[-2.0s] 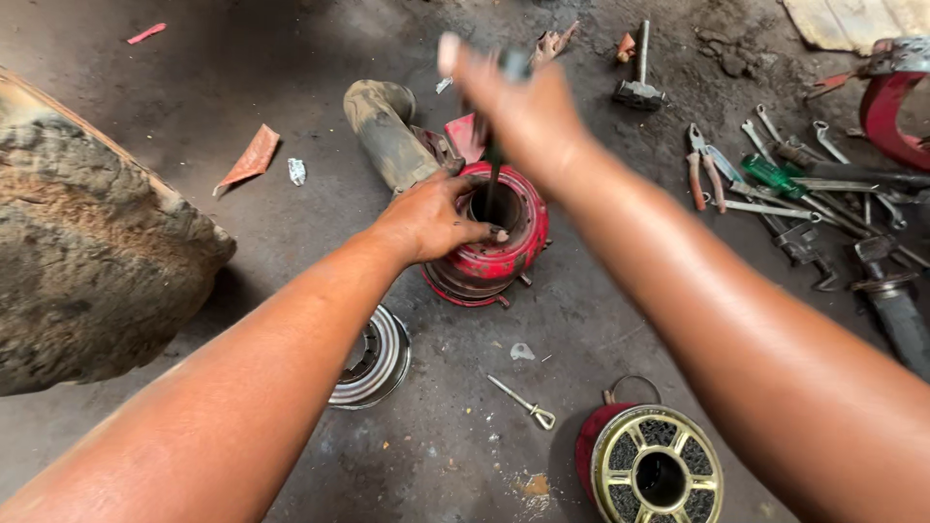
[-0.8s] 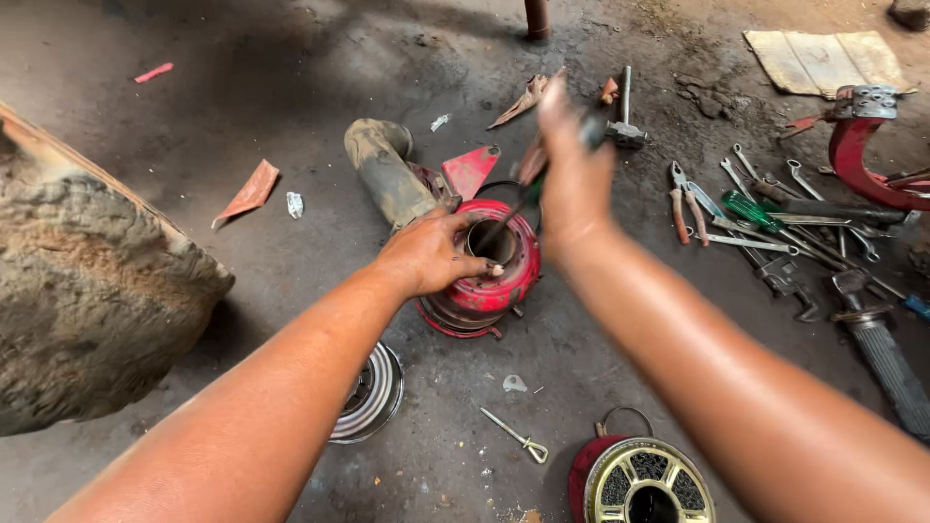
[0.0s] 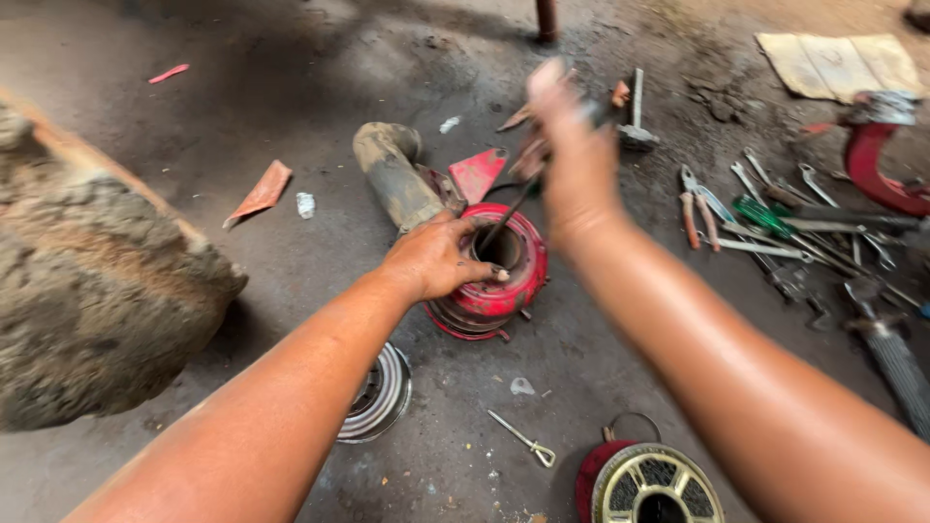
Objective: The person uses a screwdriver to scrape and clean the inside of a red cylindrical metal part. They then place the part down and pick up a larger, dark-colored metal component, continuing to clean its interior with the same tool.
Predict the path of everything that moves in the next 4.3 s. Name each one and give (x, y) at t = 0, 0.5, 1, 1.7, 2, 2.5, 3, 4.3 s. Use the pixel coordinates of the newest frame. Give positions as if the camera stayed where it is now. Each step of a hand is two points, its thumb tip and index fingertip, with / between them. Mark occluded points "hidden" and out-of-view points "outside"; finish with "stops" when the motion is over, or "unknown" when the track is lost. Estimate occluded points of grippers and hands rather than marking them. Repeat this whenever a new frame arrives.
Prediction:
green-handled screwdriver: (541, 174) (551, 158) (526, 187) (562, 146) (530, 185) (560, 150) (492, 173) (533, 190)
right hand: (547, 105)/(542, 132) (562, 65)/(550, 106) (531, 104)/(527, 139) (572, 56)/(563, 84) (545, 102)/(538, 126) (564, 57)/(555, 96) (434, 154)/(460, 184) (483, 177)/(498, 201)

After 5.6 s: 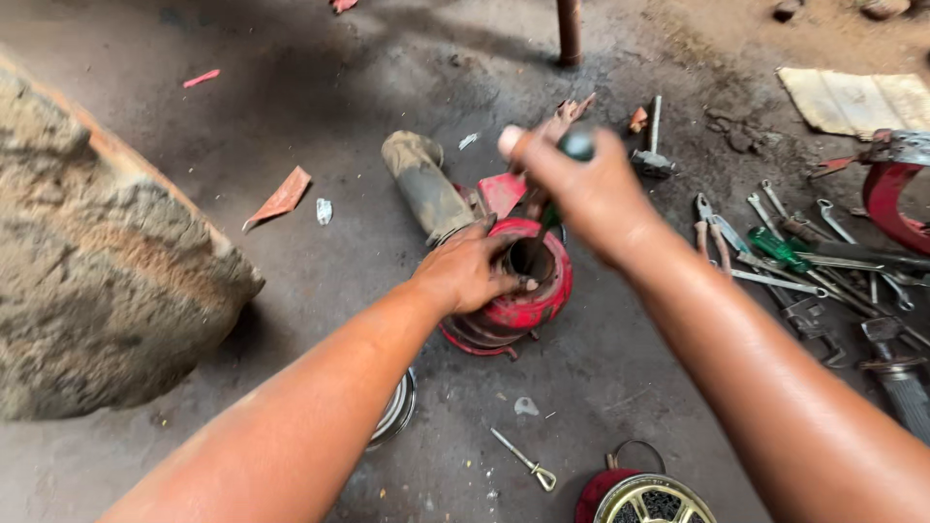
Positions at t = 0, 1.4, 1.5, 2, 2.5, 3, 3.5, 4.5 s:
green-handled screwdriver: (555, 203) (538, 182) (526, 216) (515, 226) (527, 221) (510, 221) (545, 182) (512, 250)
left hand: (525, 286)/(519, 233) (518, 285)/(514, 235) (520, 285)/(508, 241) (516, 288)/(503, 249) (516, 287)/(500, 253) (511, 288)/(507, 248) (515, 288)/(505, 238) (511, 285)/(509, 240)
right hand: (515, 156)/(530, 187) (481, 180)/(502, 208) (468, 191)/(494, 217) (450, 198)/(478, 227) (476, 209)/(494, 232) (455, 228)/(473, 239) (489, 174)/(524, 197) (469, 256)/(478, 238)

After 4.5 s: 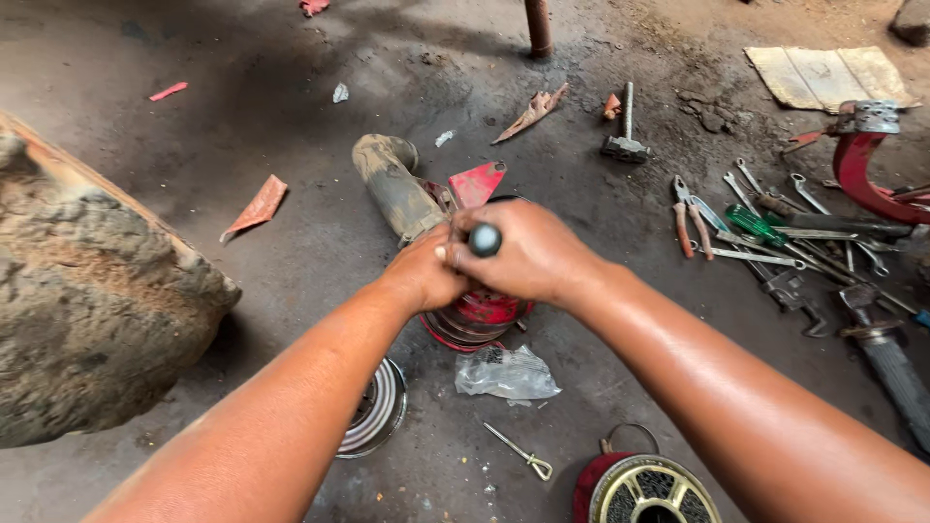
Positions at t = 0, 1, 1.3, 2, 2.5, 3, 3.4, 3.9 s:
green-handled screwdriver: (484, 244) (529, 197) (508, 202) (493, 207) (502, 208) (476, 209) (479, 226) (475, 213)
right hand: (442, 253)/(450, 235) (485, 156)/(505, 183) (457, 192)/(465, 205) (435, 196)/(460, 208) (448, 190)/(460, 206) (423, 220)/(465, 224) (435, 249)/(436, 233) (443, 234)/(451, 224)

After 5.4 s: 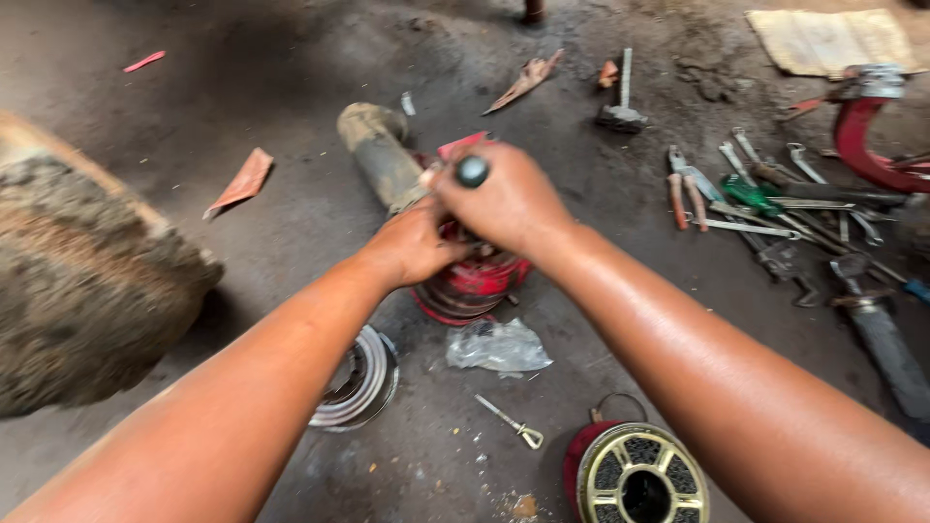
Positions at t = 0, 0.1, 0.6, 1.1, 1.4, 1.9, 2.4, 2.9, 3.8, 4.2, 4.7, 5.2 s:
green-handled screwdriver: (471, 182) (475, 167) (479, 152) (494, 157) (496, 157) (483, 150) (497, 138) (547, 141) (511, 184) (508, 185) (448, 193) (462, 185)
right hand: (421, 154)/(444, 162) (426, 157)/(454, 165) (430, 166)/(459, 180) (438, 155)/(479, 179) (441, 162)/(463, 179) (432, 149)/(461, 173) (446, 118)/(476, 149) (542, 51)/(541, 93) (516, 78)/(518, 120) (498, 79)/(506, 116) (404, 185)/(417, 173) (413, 150)/(423, 146)

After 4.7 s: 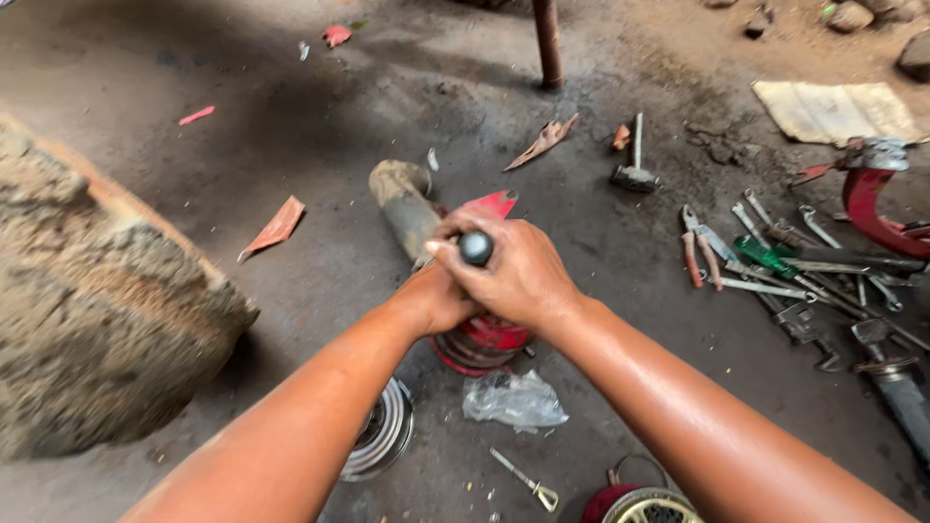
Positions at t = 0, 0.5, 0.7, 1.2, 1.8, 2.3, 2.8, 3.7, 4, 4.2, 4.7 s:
green-handled screwdriver: (477, 254) (491, 247) (522, 177) (494, 198) (477, 246) (501, 198) (507, 173) (505, 195) (490, 210) (500, 229) (459, 254)
right hand: (436, 246)/(448, 234) (447, 215)/(456, 210) (463, 146)/(482, 153) (453, 163)/(469, 169) (430, 231)/(444, 220) (455, 174)/(468, 178) (461, 171)/(478, 176) (462, 198)/(476, 201) (454, 214)/(464, 212) (460, 208)/(465, 201) (428, 273)/(419, 246)

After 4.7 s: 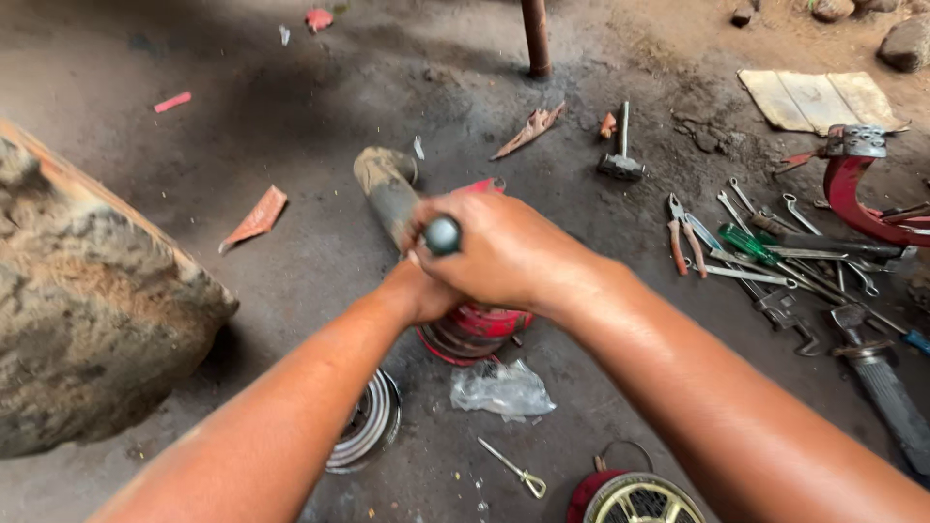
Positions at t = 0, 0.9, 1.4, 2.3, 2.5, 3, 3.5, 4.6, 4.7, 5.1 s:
green-handled screwdriver: (445, 241) (538, 217) (527, 220) (510, 256) (519, 208) (536, 195) (549, 216) (517, 189) (511, 212) (501, 213)
right hand: (413, 261)/(404, 234) (530, 229)/(525, 230) (512, 204)/(508, 215) (496, 264)/(499, 244) (500, 223)/(514, 214) (522, 150)/(538, 184) (546, 167)/(550, 195) (491, 144)/(513, 175) (487, 163)/(523, 196) (483, 185)/(514, 198)

